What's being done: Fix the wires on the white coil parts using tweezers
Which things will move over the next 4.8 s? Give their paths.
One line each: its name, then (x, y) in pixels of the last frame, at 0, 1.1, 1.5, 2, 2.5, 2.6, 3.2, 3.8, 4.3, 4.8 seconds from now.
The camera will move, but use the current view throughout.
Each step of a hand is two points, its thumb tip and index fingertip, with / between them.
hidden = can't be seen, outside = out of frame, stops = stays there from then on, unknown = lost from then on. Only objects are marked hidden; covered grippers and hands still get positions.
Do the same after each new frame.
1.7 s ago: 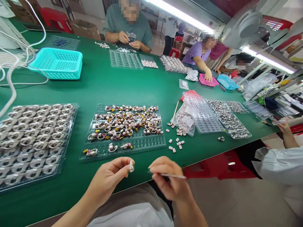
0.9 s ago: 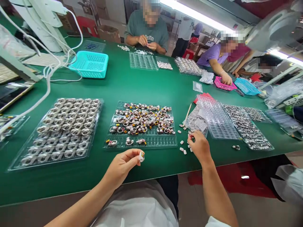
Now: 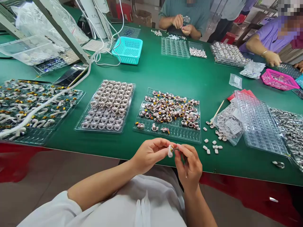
white curved coil part: (170, 151) (169, 151) (170, 151) (171, 151) (171, 152) (172, 153) (172, 155) (169, 158) (168, 157) (166, 158)
metal tweezers: (186, 164) (195, 164) (196, 164) (196, 164) (192, 158) (192, 158) (185, 159) (190, 164) (191, 167) (181, 171)
left hand: (173, 150)/(174, 148) (171, 148)/(172, 148) (169, 149)/(173, 147) (170, 150)/(174, 147) (169, 151)/(177, 147) (168, 152)/(177, 148) (170, 154)/(176, 149) (167, 157)/(175, 153) (169, 156)/(173, 152) (171, 154)/(170, 151)
right hand: (177, 153)/(178, 147) (174, 154)/(174, 150) (173, 153)/(174, 150) (174, 153)/(175, 149) (174, 152)/(172, 148) (174, 152)/(172, 148) (173, 155)/(171, 150) (170, 159)/(170, 154) (170, 158)/(170, 155) (170, 161)/(167, 150)

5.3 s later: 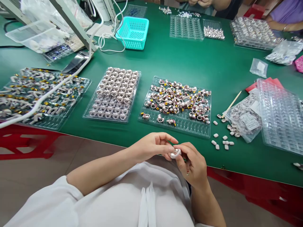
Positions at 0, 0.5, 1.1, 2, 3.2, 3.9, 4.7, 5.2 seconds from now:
white curved coil part: (176, 153) (179, 158) (176, 159) (185, 140) (179, 145) (184, 146) (180, 149) (179, 148)
metal tweezers: (187, 165) (198, 173) (195, 177) (188, 147) (196, 151) (197, 157) (195, 161) (190, 167)
left hand: (177, 150)/(178, 144) (181, 170)/(191, 146) (177, 167)/(186, 148) (178, 147)/(182, 136) (174, 145)/(181, 144) (179, 147)/(178, 140) (180, 149)/(180, 147) (182, 150)/(181, 146)
right hand: (177, 155)/(174, 148) (180, 160)/(174, 154) (176, 161)/(172, 152) (184, 141)/(177, 141) (178, 147)/(176, 143) (180, 148)/(179, 142) (178, 151)/(176, 142) (178, 151)/(176, 143)

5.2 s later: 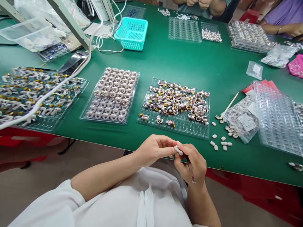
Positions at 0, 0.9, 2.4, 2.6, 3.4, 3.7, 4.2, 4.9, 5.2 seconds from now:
white curved coil part: (178, 150) (177, 157) (177, 162) (179, 163) (177, 165) (174, 162) (170, 157) (174, 151) (177, 147)
metal tweezers: (190, 169) (203, 165) (189, 166) (194, 173) (199, 181) (196, 178) (191, 173) (189, 164) (186, 163)
left hand: (181, 151)/(181, 148) (180, 159)/(177, 151) (175, 167)/(179, 145) (176, 177)/(186, 149) (176, 171)/(185, 152) (174, 166)/(182, 150) (171, 161)/(178, 146) (174, 162)/(180, 142) (175, 151)/(177, 148)
right hand: (178, 153)/(176, 144) (180, 157)/(179, 152) (175, 160)/(173, 151) (176, 162)/(173, 154) (175, 162)/(174, 154) (172, 160)/(171, 151) (169, 156)/(168, 147) (174, 151)/(172, 144) (178, 150)/(177, 140)

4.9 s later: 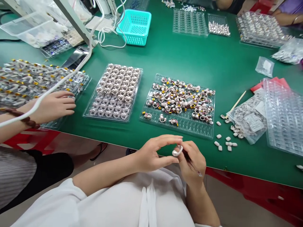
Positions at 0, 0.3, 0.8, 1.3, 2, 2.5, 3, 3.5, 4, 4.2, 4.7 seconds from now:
white curved coil part: (178, 151) (180, 147) (178, 153) (177, 154) (175, 158) (172, 158) (173, 156) (175, 156) (175, 155) stops
metal tweezers: (193, 165) (190, 164) (187, 170) (180, 175) (178, 179) (177, 173) (182, 174) (177, 179) (181, 176) (181, 174) (176, 172)
left hand: (178, 162)/(184, 143) (178, 152)/(181, 148) (180, 151)/(172, 150) (182, 151)/(177, 153) (182, 153)/(177, 157) (180, 152)/(177, 157) (180, 151)/(178, 156) (178, 153)/(177, 158) (175, 153)/(176, 155) (176, 152)/(176, 156) (179, 166)/(183, 146)
right hand: (178, 151)/(175, 144) (181, 149)/(181, 140) (179, 151)/(180, 144) (178, 154)/(179, 143) (176, 157)/(177, 146) (174, 156)/(174, 147) (176, 155)/(177, 144) (175, 157)/(173, 146) stops

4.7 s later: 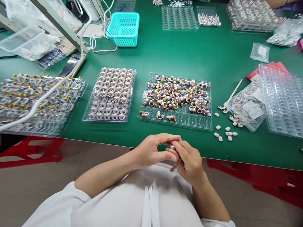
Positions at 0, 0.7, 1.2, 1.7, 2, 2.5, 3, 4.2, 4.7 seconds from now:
white curved coil part: (172, 147) (172, 148) (179, 141) (175, 142) (177, 138) (177, 141) (176, 144) stops
metal tweezers: (176, 165) (178, 172) (197, 155) (191, 151) (189, 148) (191, 145) (191, 145) (185, 143) (189, 137)
left hand: (178, 159)/(181, 139) (177, 157)/(180, 143) (180, 147)/(180, 143) (176, 145)/(173, 145) (177, 143)/(173, 140) (174, 143)/(179, 140) (173, 144)/(180, 141) (173, 146)/(180, 142) (175, 145)/(178, 140)
right hand: (172, 152)/(170, 140) (173, 153)/(169, 142) (181, 145)/(180, 134) (181, 146)/(176, 139) (179, 144)/(176, 140) (179, 143)/(177, 137) (180, 143)/(177, 142) (178, 145)/(176, 143) (180, 142)/(178, 140)

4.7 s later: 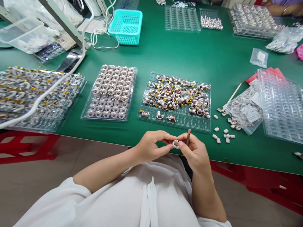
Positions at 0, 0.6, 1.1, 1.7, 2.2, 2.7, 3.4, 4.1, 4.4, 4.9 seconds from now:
white curved coil part: (176, 144) (176, 145) (176, 149) (176, 144) (177, 139) (173, 141) (176, 148) (181, 144) (176, 142) (175, 136)
metal tweezers: (188, 139) (187, 145) (184, 152) (185, 150) (186, 147) (190, 140) (190, 149) (194, 143) (193, 147) (180, 159)
left hand: (174, 146)/(177, 141) (177, 147)/(177, 143) (177, 151)/(176, 147) (177, 146)/(177, 143) (177, 140)/(177, 137) (173, 141)/(175, 136) (179, 148)/(179, 144) (180, 146)/(182, 141) (180, 143)/(180, 141) (180, 136)/(178, 135)
right hand: (179, 143)/(177, 141) (175, 148)/(178, 145) (174, 152)/(179, 150) (175, 149)/(177, 145) (177, 143)/(178, 139) (189, 143)/(187, 137) (180, 147)/(179, 145) (181, 142)/(182, 141) (180, 145)/(179, 140) (178, 145)/(179, 137)

